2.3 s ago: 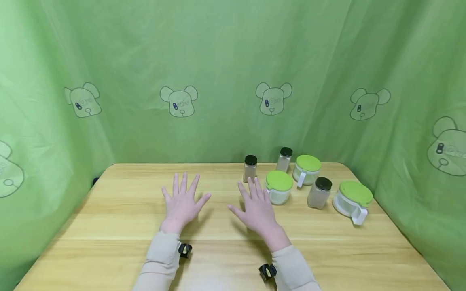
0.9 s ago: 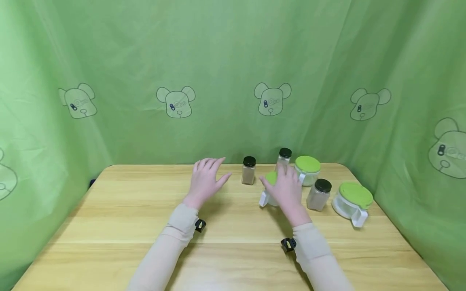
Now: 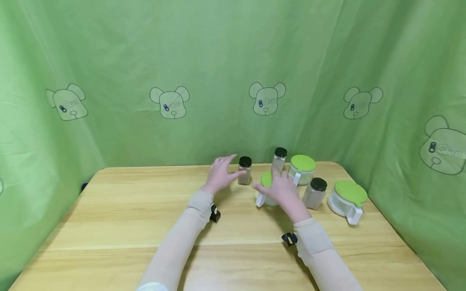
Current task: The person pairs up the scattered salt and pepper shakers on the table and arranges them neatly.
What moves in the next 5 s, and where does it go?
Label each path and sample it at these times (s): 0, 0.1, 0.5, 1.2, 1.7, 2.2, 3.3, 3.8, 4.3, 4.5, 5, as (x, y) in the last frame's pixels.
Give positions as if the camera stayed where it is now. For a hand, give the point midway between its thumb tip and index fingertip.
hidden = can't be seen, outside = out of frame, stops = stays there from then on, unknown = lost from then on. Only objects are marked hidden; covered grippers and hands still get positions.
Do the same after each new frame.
glass shaker with black cap: (245, 171) (245, 171) (245, 171) (245, 171) (244, 171) (243, 172) (221, 170) (215, 172) (206, 174) (202, 174) (195, 176)
seasoning pot with green lid and white handle: (270, 189) (270, 189) (270, 188) (269, 186) (268, 186) (267, 185) (262, 183) (257, 184) (251, 185) (249, 184) (239, 186)
left hand: (252, 162) (253, 162) (255, 164) (255, 166) (256, 166) (254, 168) (234, 168) (227, 170) (219, 172) (215, 172) (208, 174)
right hand: (276, 173) (276, 174) (277, 176) (281, 178) (279, 178) (279, 177) (275, 175) (270, 177) (263, 179) (261, 179) (251, 180)

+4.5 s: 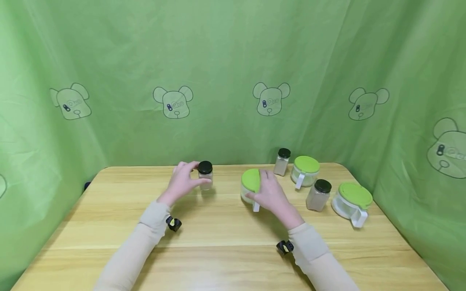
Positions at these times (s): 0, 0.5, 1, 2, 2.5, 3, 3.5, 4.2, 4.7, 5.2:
glass shaker with black cap: (205, 175) (198, 177) (190, 179) (172, 186) (164, 186) (156, 186) (148, 186) (141, 189) (136, 190) (131, 191)
seasoning pot with green lid and white handle: (253, 186) (243, 188) (235, 188) (216, 191) (208, 192) (199, 192) (191, 193) (182, 194) (175, 195) (169, 196)
left hand: (218, 172) (211, 174) (204, 177) (185, 182) (178, 183) (170, 182) (161, 181) (155, 185) (149, 186) (144, 189)
right hand: (264, 180) (254, 181) (247, 181) (227, 185) (219, 185) (210, 186) (203, 186) (194, 187) (188, 188) (182, 189)

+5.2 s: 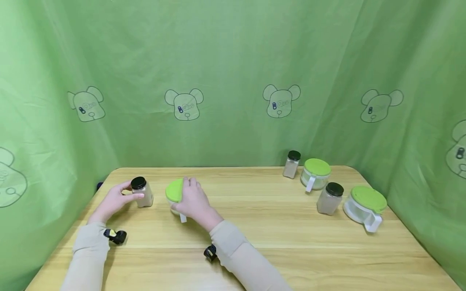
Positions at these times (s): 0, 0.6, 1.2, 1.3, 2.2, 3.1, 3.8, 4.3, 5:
seasoning pot with green lid and white handle: (179, 197) (172, 197) (167, 196) stops
left hand: (155, 189) (152, 187) (153, 187) (153, 187) (153, 187) (150, 181) (154, 171) (165, 173) (184, 179)
right hand: (191, 190) (184, 190) (180, 189) (179, 189) (175, 187) (176, 184) (189, 182) (204, 186) (229, 197)

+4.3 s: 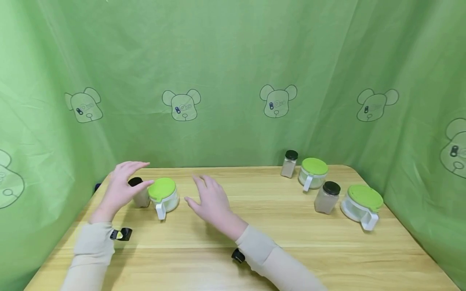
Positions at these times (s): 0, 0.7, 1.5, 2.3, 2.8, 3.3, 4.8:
left hand: (163, 173) (182, 179) (204, 189) (213, 192) (218, 191) (235, 182) (285, 159)
right hand: (202, 186) (226, 196) (249, 200) (266, 187) (280, 175) (299, 163) (322, 162)

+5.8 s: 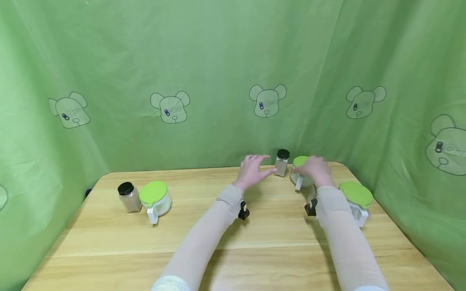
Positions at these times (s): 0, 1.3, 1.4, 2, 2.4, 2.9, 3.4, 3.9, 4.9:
glass shaker with black cap: (281, 162) (282, 163) (282, 163) (282, 164) (281, 165) (278, 167) (273, 166) (270, 164) (250, 170)
seasoning pot with green lid and white handle: (302, 172) (302, 167) (302, 167) (303, 167) (304, 166) (302, 168) (299, 169) (297, 170) (282, 175)
left hand: (284, 162) (293, 158) (293, 158) (294, 159) (293, 161) (290, 162) (285, 161) (282, 160) (262, 165)
right hand: (312, 168) (314, 162) (314, 162) (315, 163) (317, 162) (315, 164) (312, 164) (310, 163) (294, 167)

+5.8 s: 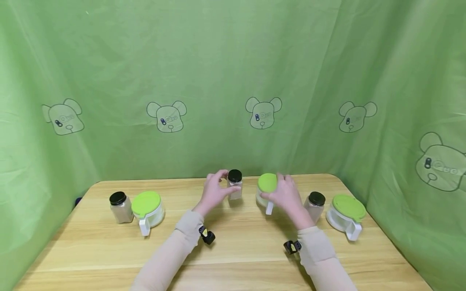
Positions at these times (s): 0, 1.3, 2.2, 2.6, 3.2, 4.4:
glass shaker with black cap: (235, 184) (216, 192) (204, 195) (202, 197) (200, 200) (197, 202)
seasoning pot with green lid and white handle: (269, 191) (254, 195) (237, 198) (233, 199) (226, 200) (222, 204)
left hand: (247, 180) (229, 188) (217, 191) (215, 193) (213, 195) (211, 198)
right hand: (281, 182) (265, 185) (247, 187) (243, 188) (237, 188) (231, 194)

